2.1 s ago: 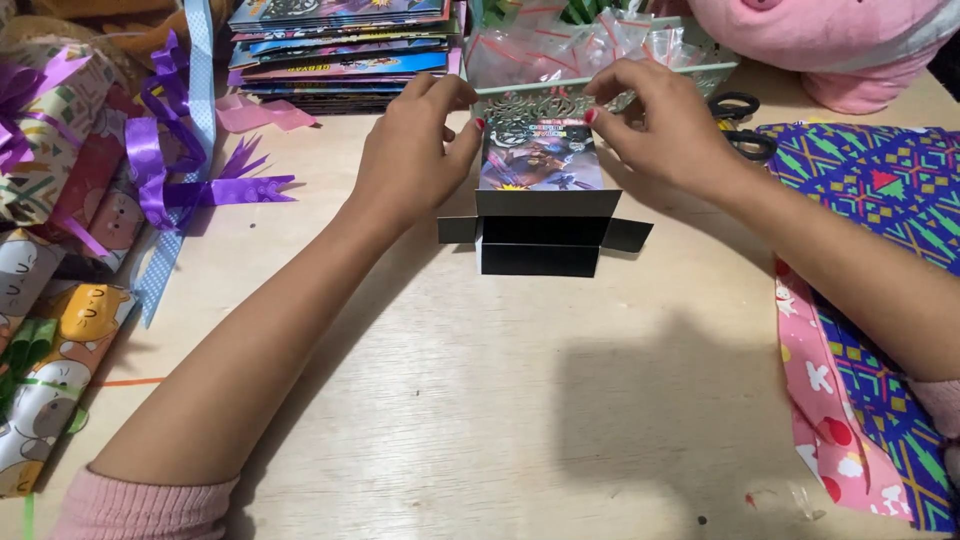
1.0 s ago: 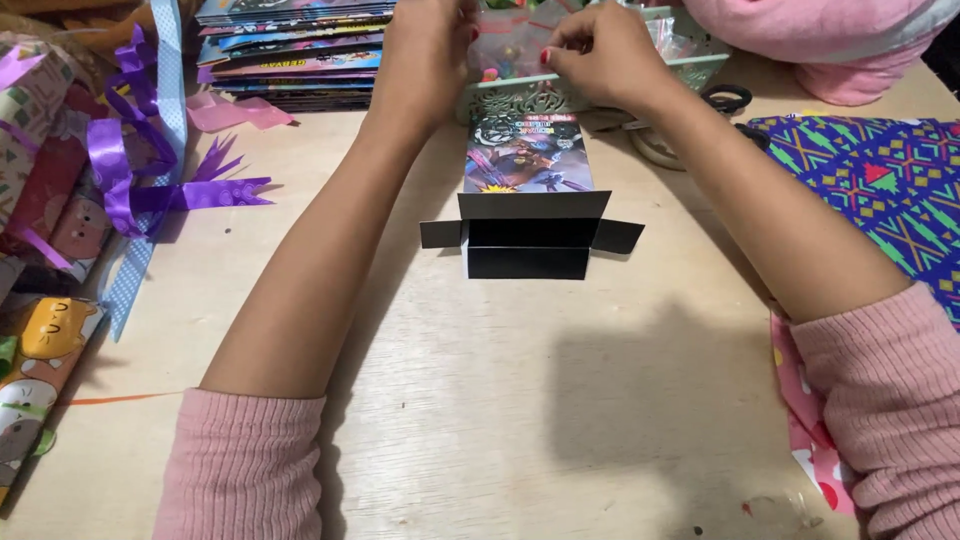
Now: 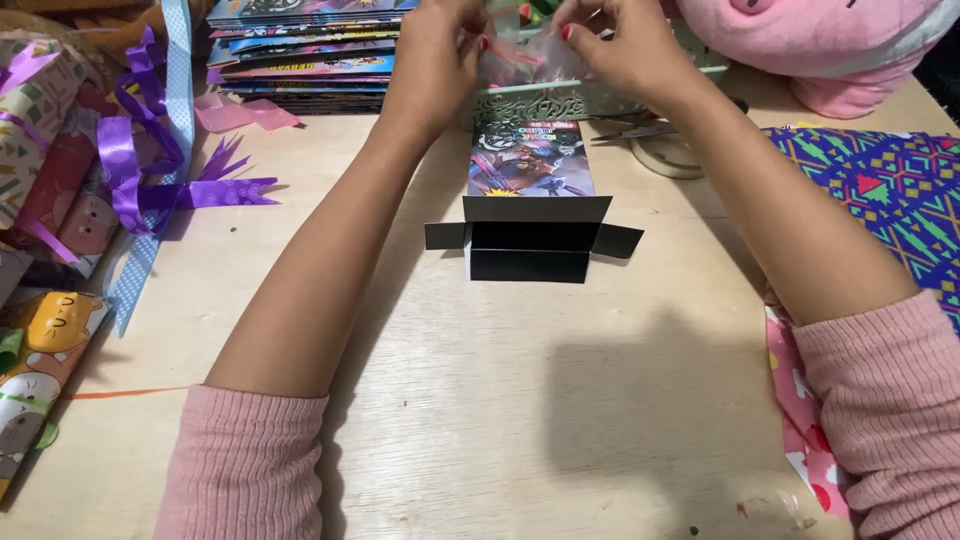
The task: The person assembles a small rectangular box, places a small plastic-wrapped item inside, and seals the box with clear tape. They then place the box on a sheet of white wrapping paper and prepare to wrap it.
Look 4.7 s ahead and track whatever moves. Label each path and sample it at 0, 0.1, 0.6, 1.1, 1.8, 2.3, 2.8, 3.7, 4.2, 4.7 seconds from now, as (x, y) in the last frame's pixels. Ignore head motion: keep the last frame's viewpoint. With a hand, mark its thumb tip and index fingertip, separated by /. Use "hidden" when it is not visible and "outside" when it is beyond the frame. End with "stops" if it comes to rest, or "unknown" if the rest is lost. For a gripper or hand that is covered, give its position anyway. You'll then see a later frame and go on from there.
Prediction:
left hand: (468, 39)/(478, 40) (467, 40)/(481, 40) (466, 7)/outside outside (518, 52)/(507, 3) (532, 51)/(528, 19) (543, 57)/outside outside/(529, 3) (547, 15)/(540, 21) outside
right hand: (569, 27)/(556, 29) (568, 24)/(558, 22) outside/(602, 14) (578, 11)/(592, 16) (619, 9)/(636, 9) outside (611, 7)/(618, 11) outside/(634, 15) (577, 52)/(575, 51) unknown

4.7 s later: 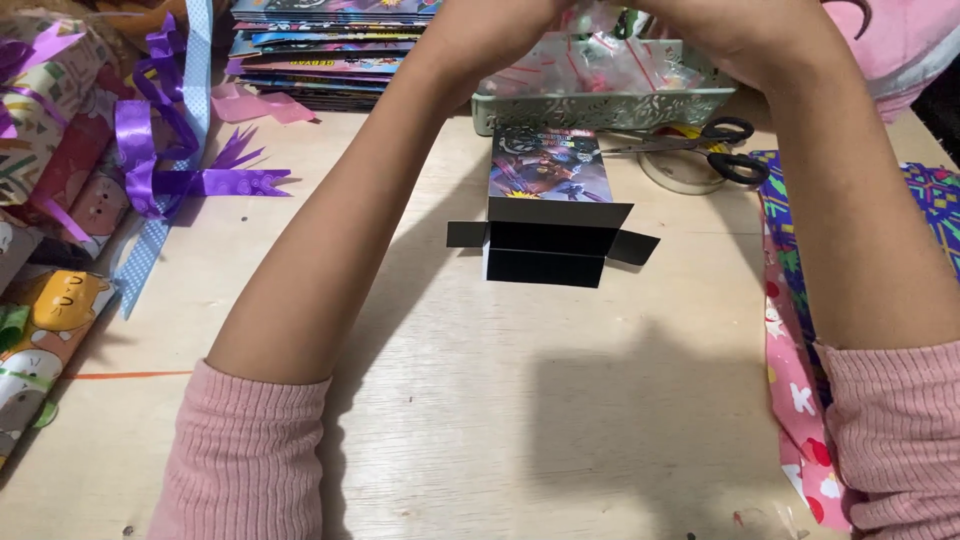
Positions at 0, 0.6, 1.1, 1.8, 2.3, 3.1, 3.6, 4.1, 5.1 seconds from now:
small printed cardboard box: (550, 201) (550, 201) (550, 201) (533, 215) (542, 166) (555, 161) (506, 104) (522, 64) (515, 118)
small clear zip bag of trinkets: (588, 21) (588, 35) (594, 31) (569, 259) (545, 60) hidden hidden hidden hidden
left hand: outside/(588, 6) outside/(553, 6) (565, 11)/(537, 16) (516, 235)/(533, 190) (523, 85)/(526, 55) (528, 138)/(503, 59) (448, 105)/(478, 43) (430, 17)/(373, 23) (444, 83)/(456, 65)

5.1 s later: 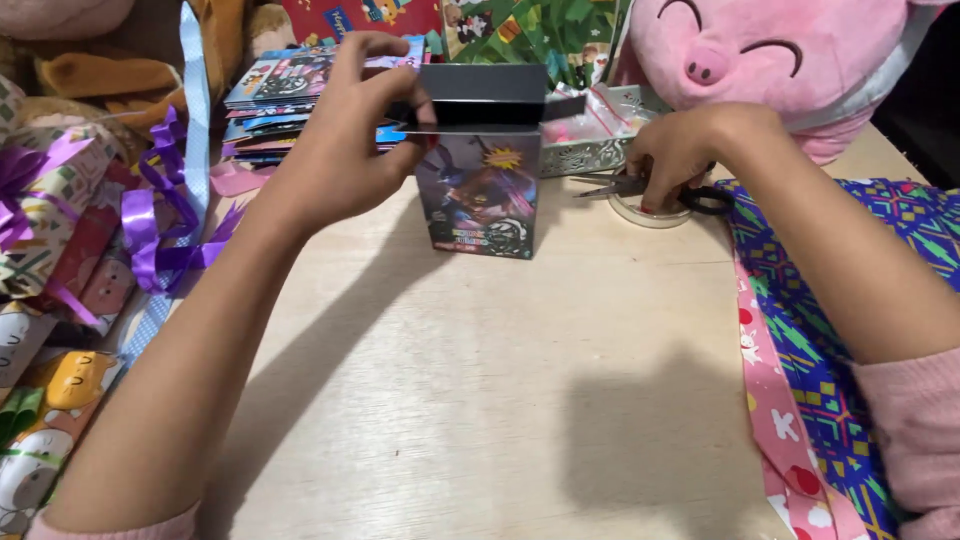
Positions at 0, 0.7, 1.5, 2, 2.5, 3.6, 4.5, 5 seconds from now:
black-handled scissors: (645, 189) (662, 202) (609, 260) stops
roll of clear tape with yellow core: (650, 204) (650, 204) (636, 195) (698, 181) (490, 313) (502, 283) stops
left hand: (418, 140)/(426, 124) (442, 195)/(380, 97) (498, 290)/(509, 287) (509, 306)/(516, 254) (493, 269)/(518, 229) (548, 305)/(503, 205) (542, 310)/(516, 209) (514, 283)/(506, 210)
right hand: (649, 207)/(646, 192) (652, 201)/(671, 198) (653, 223)/(671, 206) (730, 183)/(751, 184) (555, 357)/(540, 348) (550, 315)/(538, 342) (553, 328)/(535, 344) (559, 324)/(559, 348)

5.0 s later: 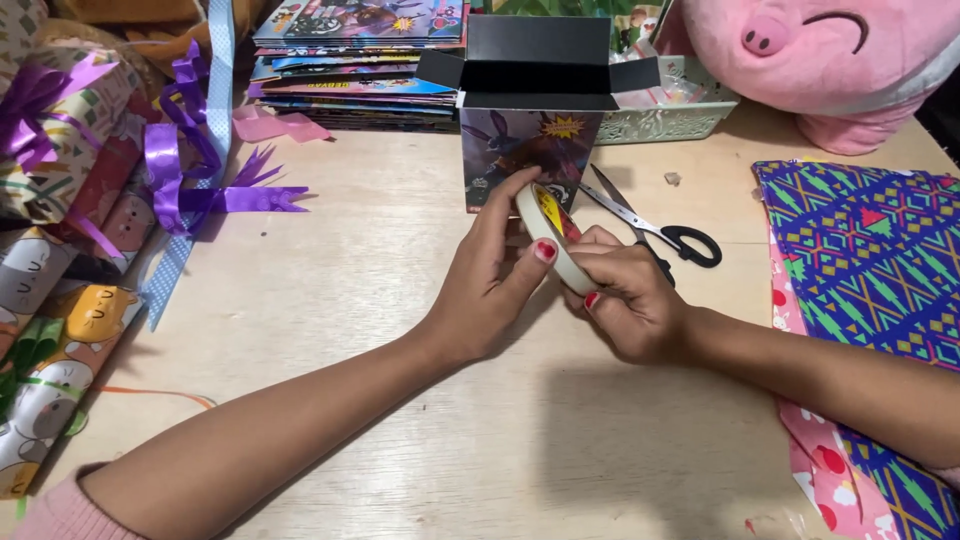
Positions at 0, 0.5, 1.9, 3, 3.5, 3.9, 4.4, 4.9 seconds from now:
roll of clear tape with yellow core: (557, 237) (558, 267) (605, 225) (595, 230) (558, 245) (588, 238) (595, 227) (593, 226)
left hand: (548, 245)/(539, 173) (548, 261)/(570, 197) (548, 248)/(558, 236) (551, 278)/(551, 277) (503, 227)/(510, 220) (503, 237)/(544, 218) (526, 235)/(538, 227) (549, 268)/(550, 271)
right hand: (585, 294)/(582, 318) (591, 294)/(577, 312) (552, 279)/(565, 296) (566, 264)/(554, 278) (563, 279)/(565, 282) (560, 283)/(577, 295) (563, 275)/(575, 285) (564, 264)/(600, 290)

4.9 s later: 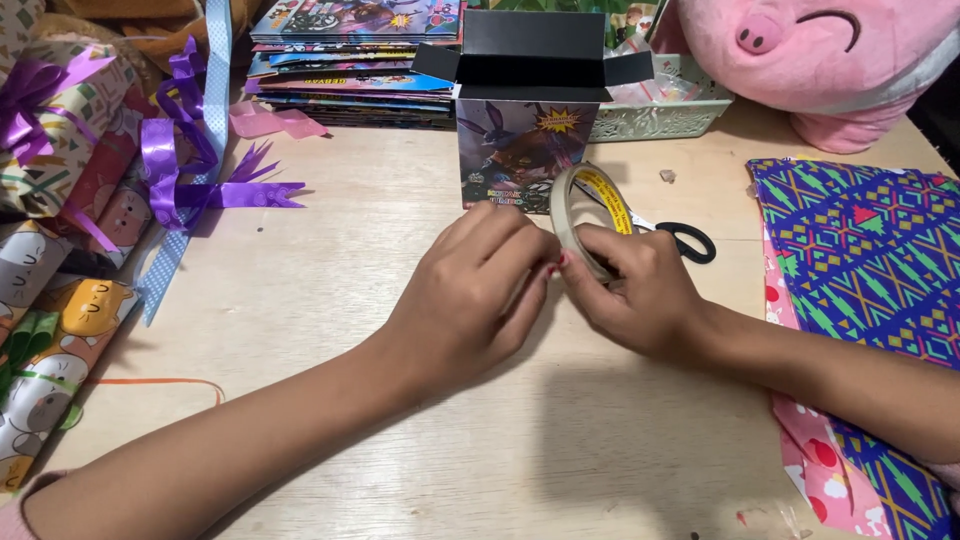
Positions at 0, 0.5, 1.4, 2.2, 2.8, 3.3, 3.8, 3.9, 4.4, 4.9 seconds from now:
black-handled scissors: (645, 224) (645, 224) (671, 229) (667, 241) (649, 239) (646, 227) (602, 250) (582, 252) (528, 295) (652, 309)
roll of clear tape with yellow core: (591, 220) (608, 237) (544, 265) (550, 280) (550, 288) (548, 280) (543, 275) (543, 275) (543, 275) (615, 295)
left hand: (547, 258)/(548, 262) (582, 193)/(565, 186) (535, 175)/(537, 194) (513, 187)/(550, 207) (511, 197)/(551, 216) (574, 112)/(571, 93) unknown
right hand: (562, 256)/(598, 283) (618, 259)/(597, 239) (726, 259)/(697, 226) (706, 301)/(690, 227) (684, 280)/(664, 237) (692, 253)/(673, 234) (647, 308)/(628, 237) (611, 314)/(595, 242) (574, 319)/(522, 280) (710, 316)/(652, 309)

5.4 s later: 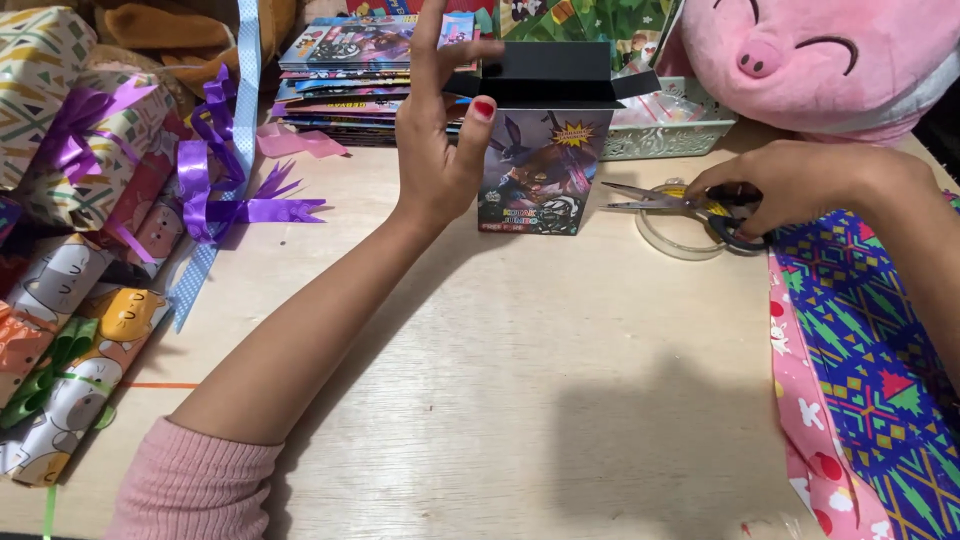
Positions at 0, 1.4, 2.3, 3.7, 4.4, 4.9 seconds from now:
small printed cardboard box: (542, 144) (590, 183) (573, 191) (567, 204) (573, 199) (575, 199)
black-handled scissors: (690, 207) (747, 211) stops
roll of clear tape with yellow core: (682, 222) (708, 221) stops
left hand: (484, 100)/(438, 3) (525, 203)/(446, 130) (549, 205)/(474, 111) (544, 169)/(478, 81) (534, 145)/(416, 44) (541, 150)/(438, 47)
right hand: (751, 234)/(684, 200) (622, 184)/(675, 107) (600, 198)/(674, 106) (642, 155)/(631, 139) (642, 161)/(633, 181) (636, 141)/(623, 122)

